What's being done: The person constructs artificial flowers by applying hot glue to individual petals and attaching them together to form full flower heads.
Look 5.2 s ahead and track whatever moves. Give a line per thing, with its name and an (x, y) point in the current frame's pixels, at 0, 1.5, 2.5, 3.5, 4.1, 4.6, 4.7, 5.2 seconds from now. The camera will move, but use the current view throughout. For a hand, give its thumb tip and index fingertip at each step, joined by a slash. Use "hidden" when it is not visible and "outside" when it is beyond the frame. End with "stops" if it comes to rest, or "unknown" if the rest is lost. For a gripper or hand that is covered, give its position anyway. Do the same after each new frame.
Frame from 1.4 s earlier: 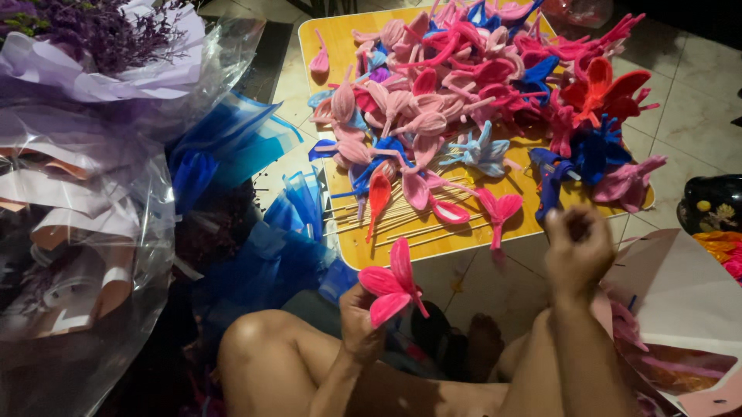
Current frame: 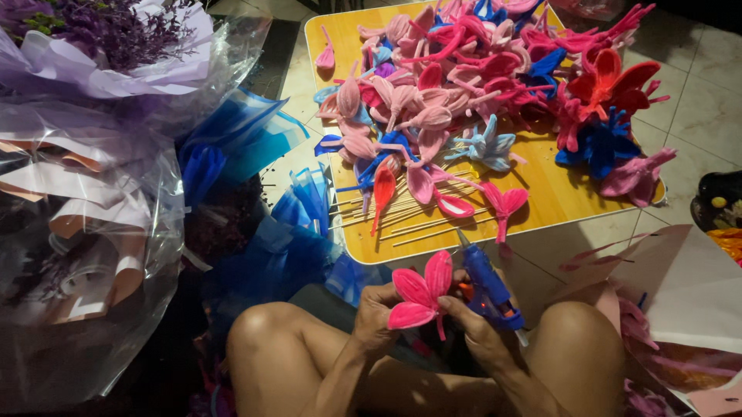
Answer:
pink three-petal flower: (424, 297) (397, 277) (384, 271) (379, 268) (385, 269) (391, 271) (391, 271) (397, 274)
blue hot glue gun: (488, 285) (472, 308) (458, 310) (464, 310) (582, 190) (565, 174) stops
left hand: (430, 314)/(429, 300) (407, 295)/(401, 276) (396, 286)/(392, 273) (387, 285)/(382, 271) (387, 286)/(389, 274) (392, 288)/(397, 276) (385, 291)/(393, 275) (402, 290)/(401, 278)
right hand: (440, 297)/(462, 272) (452, 312)/(459, 315) (442, 320)/(464, 330) (449, 324)/(461, 327) (558, 201)/(565, 200) (558, 201)/(586, 196) (570, 208)/(590, 206) (512, 213)/(513, 221)

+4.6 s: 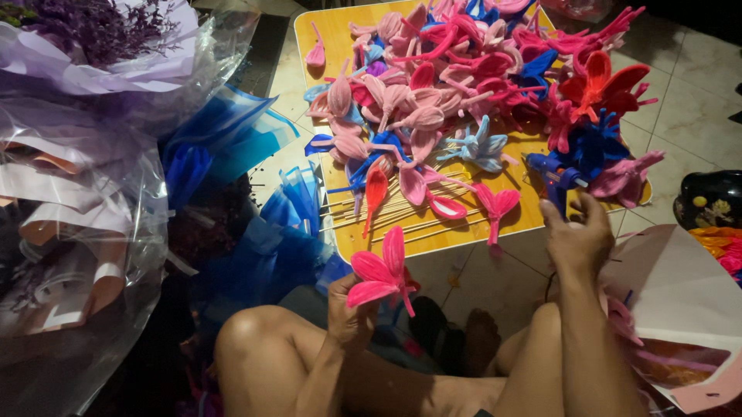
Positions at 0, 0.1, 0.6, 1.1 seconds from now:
pink two-petal flower piece: (496, 208) (496, 208) (495, 210) (511, 238)
left hand: (384, 292)/(388, 279) (377, 295)/(385, 278) (394, 293)/(393, 281) (403, 296)/(398, 281)
right hand: (548, 202)/(576, 197) (560, 210)/(580, 207) (503, 214)/(504, 222) (513, 248)/(518, 236)

